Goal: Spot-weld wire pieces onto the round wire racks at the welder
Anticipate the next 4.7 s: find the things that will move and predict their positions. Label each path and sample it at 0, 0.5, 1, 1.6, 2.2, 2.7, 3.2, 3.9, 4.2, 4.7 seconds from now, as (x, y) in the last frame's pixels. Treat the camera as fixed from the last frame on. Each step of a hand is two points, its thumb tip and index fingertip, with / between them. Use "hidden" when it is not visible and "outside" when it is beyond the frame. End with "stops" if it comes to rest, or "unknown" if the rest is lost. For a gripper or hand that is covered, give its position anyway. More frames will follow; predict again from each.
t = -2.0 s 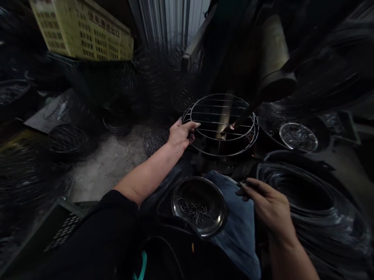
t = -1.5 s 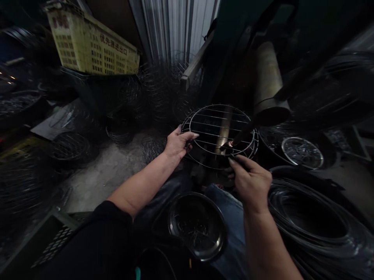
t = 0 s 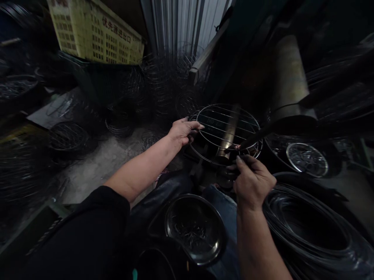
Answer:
round wire rack: (225, 135) (223, 134) (226, 134) (231, 133) (230, 136) (231, 136) (230, 137) (221, 136) (216, 138) (217, 136)
left hand: (205, 127)/(195, 118) (205, 126)/(195, 120) (206, 128)/(199, 119) (209, 126)/(202, 117) (209, 126)/(196, 116) (210, 127)/(201, 119) (208, 125)/(198, 120) (202, 129)/(193, 123) (190, 116)/(186, 116) (199, 117)/(196, 109)
right hand: (236, 156)/(239, 156) (232, 163)/(230, 161) (229, 158)/(231, 158) (232, 156)/(235, 157) (229, 160)/(231, 159) (232, 162)/(235, 161) (234, 164)/(236, 161) (235, 161)/(239, 159) stops

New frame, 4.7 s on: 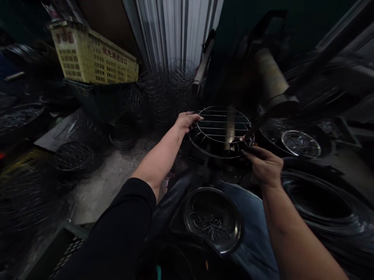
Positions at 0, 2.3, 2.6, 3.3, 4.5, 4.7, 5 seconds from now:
round wire rack: (222, 132) hidden hidden (227, 142) (235, 133) (233, 131) (233, 130)

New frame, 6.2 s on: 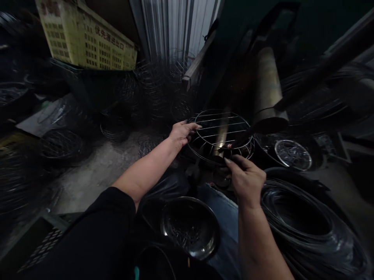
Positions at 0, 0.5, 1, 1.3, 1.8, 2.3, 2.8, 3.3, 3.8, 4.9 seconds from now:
round wire rack: (220, 137) (223, 137) (222, 135) (224, 143) (230, 147) (226, 145) (221, 142) (223, 136) stops
left hand: (202, 126)/(194, 122) (204, 126)/(197, 125) (199, 124)/(195, 124) (201, 134)/(192, 130) (207, 138)/(196, 132) (204, 140)/(194, 132) (203, 138)/(194, 133) (206, 136)/(195, 129) (205, 129)/(196, 124) (207, 127)/(198, 120)
right hand: (226, 157)/(228, 155) (227, 159)/(228, 158) (182, 234)/(179, 236) (187, 237)/(181, 239) (189, 234)/(190, 234) (232, 218)/(236, 215) (227, 167)/(226, 164) (226, 161)/(228, 160) (224, 157)/(228, 158) (226, 158)/(229, 157)

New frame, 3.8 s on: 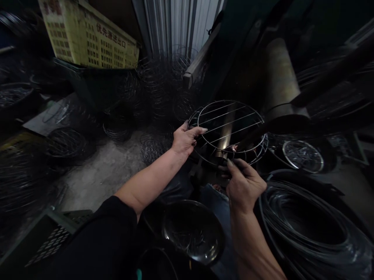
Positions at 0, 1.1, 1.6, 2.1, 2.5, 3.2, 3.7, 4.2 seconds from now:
round wire rack: (228, 134) (229, 135) (229, 136) (228, 141) (223, 150) (217, 148) (223, 153) (225, 156)
left hand: (207, 130)/(198, 124) (210, 127)/(200, 120) (210, 127)/(201, 121) (204, 135)/(194, 131) (196, 150)/(190, 154) (196, 160)/(199, 163) (204, 167)/(201, 151) (225, 158)/(220, 152)
right hand: (228, 159)/(231, 160) (230, 161)/(233, 159) (227, 159)/(231, 159) (232, 173)/(241, 169) (246, 203)/(251, 200) (233, 167)/(236, 162) (239, 169)/(245, 165) (239, 171)/(245, 165)

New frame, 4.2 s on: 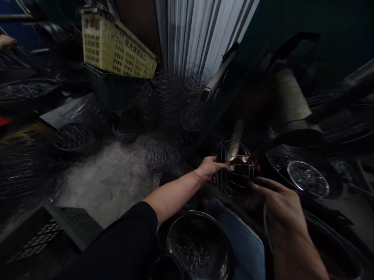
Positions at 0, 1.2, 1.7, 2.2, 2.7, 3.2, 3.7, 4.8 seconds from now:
left hand: (234, 169)/(228, 162) (235, 181)/(222, 158) (235, 182)/(225, 161) (235, 180)/(227, 166) (236, 179)/(227, 167) (231, 171)/(225, 165) unknown
right hand: (248, 181)/(253, 177) (254, 192)/(258, 190) unknown

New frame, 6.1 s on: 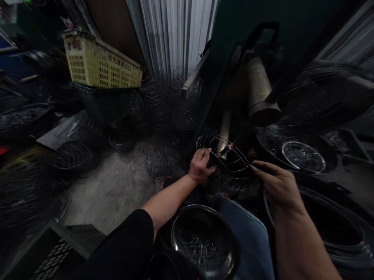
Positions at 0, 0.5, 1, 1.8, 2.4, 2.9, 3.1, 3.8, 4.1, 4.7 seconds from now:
left hand: (214, 168)/(213, 154) (216, 169)/(213, 153) (216, 168)/(209, 151) (218, 166)/(209, 155) (216, 165)/(209, 157) (218, 166)/(212, 162) (216, 164)/(211, 161) (215, 162)/(212, 165) (216, 163)/(213, 168) (215, 169)/(212, 165)
right hand: (245, 165)/(249, 162) (246, 166)/(250, 163) (250, 172)/(252, 168) (246, 165)/(250, 161) (246, 166)/(248, 162) (246, 165)/(248, 162) (243, 163)/(247, 159) (238, 155)/(240, 152) (247, 167)/(248, 162) (253, 174)/(252, 169)

